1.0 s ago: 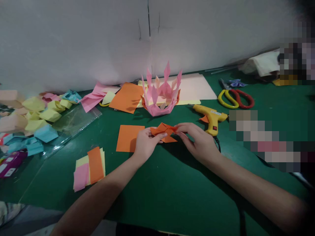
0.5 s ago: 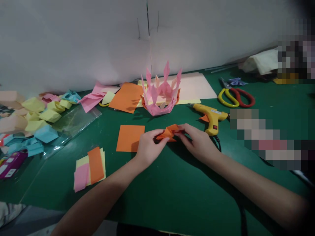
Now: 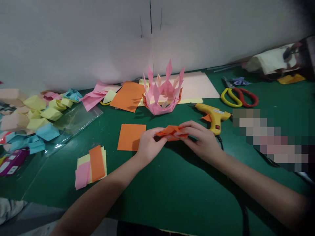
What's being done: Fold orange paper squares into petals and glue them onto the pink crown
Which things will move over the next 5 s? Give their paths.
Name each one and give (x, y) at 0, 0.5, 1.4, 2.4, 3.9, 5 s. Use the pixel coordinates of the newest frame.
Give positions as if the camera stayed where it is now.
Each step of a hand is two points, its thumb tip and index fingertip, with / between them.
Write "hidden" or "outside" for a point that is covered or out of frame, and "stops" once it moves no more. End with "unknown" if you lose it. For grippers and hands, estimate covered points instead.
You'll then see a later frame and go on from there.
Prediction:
folded orange paper petal: (172, 132) (170, 131) (167, 132) (175, 143) (174, 141) (179, 143)
left hand: (168, 136)/(172, 133) (173, 135)/(169, 130) (169, 133)/(164, 127) (172, 142)/(168, 127) (167, 138)/(172, 133) (176, 139)/(177, 139)
right hand: (180, 134)/(176, 136) (182, 134)/(173, 136) (177, 139)/(176, 128) (180, 138)/(173, 133) (178, 137)/(171, 135) (182, 140)/(176, 139)

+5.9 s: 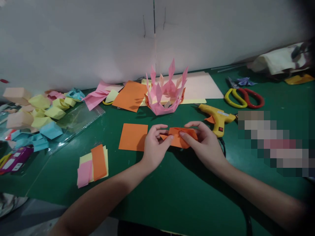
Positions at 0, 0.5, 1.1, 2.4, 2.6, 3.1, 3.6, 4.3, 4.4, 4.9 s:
left hand: (174, 137)/(167, 129) (170, 137)/(167, 134) (165, 137)/(173, 141) (167, 137)/(173, 139) (165, 138)/(172, 143) (167, 137)/(174, 139) (171, 138)/(160, 145) (169, 136)/(168, 130) (168, 136)/(169, 130) (168, 136)/(173, 130)
right hand: (180, 133)/(184, 128) (179, 136)/(176, 137) (179, 138)/(173, 130) (182, 134)/(180, 127) (181, 134)/(180, 130) (182, 131)/(182, 128) (179, 138)/(179, 134) (178, 133)/(181, 130) (179, 133)/(182, 130) (178, 136)/(180, 128)

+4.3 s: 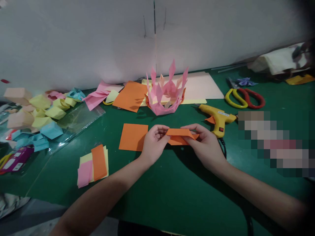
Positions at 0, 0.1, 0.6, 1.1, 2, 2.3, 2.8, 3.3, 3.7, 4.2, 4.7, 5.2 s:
folded orange paper petal: (180, 136) (180, 136) (181, 137) (183, 138) (180, 136) (180, 136) (174, 132) (171, 134) (170, 134) (169, 134) (170, 138) (171, 138)
left hand: (169, 136)/(168, 130) (168, 136)/(169, 130) (168, 137)/(173, 130) (175, 133)/(173, 134) (171, 131)/(170, 131) (174, 133)/(170, 135) (168, 128)/(165, 127) (165, 126)/(169, 125) (163, 124)/(162, 125) (163, 134)/(167, 138) (166, 144)/(162, 146) (167, 145)/(165, 143)
right hand: (178, 134)/(182, 130) (180, 133)/(183, 130) (178, 136)/(181, 128) (181, 140)/(182, 129) (183, 137)/(178, 127) (183, 135)/(176, 128) (185, 129)/(178, 126) (181, 131)/(175, 134) (180, 131)/(172, 134) (184, 137)/(176, 139) (181, 148)/(177, 144) (178, 146)/(174, 147)

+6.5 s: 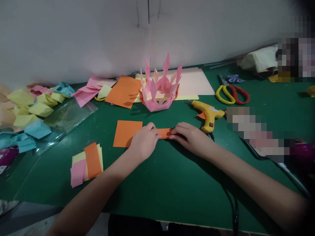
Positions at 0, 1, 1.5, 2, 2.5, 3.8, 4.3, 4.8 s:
left hand: (160, 134)/(157, 138) (159, 135)/(152, 139) (158, 138)/(163, 140) (156, 148)/(160, 140) (160, 133)/(159, 125) (156, 133)/(161, 134) (162, 136)/(161, 136) (157, 141)/(159, 144)
right hand: (170, 136)/(172, 138) (168, 133)/(178, 139) (172, 134)/(166, 137) (177, 143)/(171, 143) (170, 134)/(168, 127) (174, 132)/(169, 134) (169, 135)/(167, 134) (171, 139)/(170, 143)

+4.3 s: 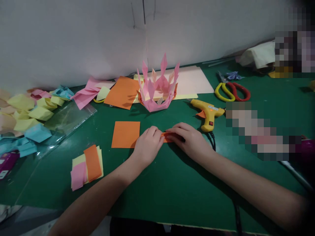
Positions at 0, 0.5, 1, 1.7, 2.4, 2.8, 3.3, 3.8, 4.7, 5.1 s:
left hand: (162, 136)/(160, 137) (157, 142)/(159, 145) (164, 145)/(160, 146) (162, 144)/(158, 149) (159, 137)/(161, 138) (169, 136)/(163, 130) (171, 139)/(165, 134) (176, 140)/(166, 137) (173, 135)/(165, 131) (175, 139)/(166, 132)
right hand: (169, 135)/(166, 135) (170, 139)/(170, 143) (171, 141)/(172, 146) (171, 145)/(170, 147) (173, 137)/(170, 139) (170, 136)/(168, 133) (168, 138)/(169, 136) (170, 140)/(172, 139) (168, 139)/(171, 138) (169, 138)/(173, 138)

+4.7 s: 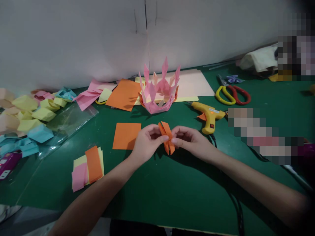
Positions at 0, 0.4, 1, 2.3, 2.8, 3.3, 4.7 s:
folded orange paper petal: (167, 138) (169, 134) (172, 134) (172, 140) stops
left hand: (174, 137)/(166, 133) (176, 141)/(167, 134) (176, 147)/(170, 136) (169, 142)/(173, 127) (168, 143)/(169, 133) (168, 141)/(171, 135) (165, 137)/(167, 126)
right hand: (169, 140)/(172, 140) (170, 140)/(175, 140) (173, 134)/(173, 123) (176, 132)/(178, 132) (177, 135)/(172, 136) (178, 136)/(174, 139) (176, 138)/(171, 140)

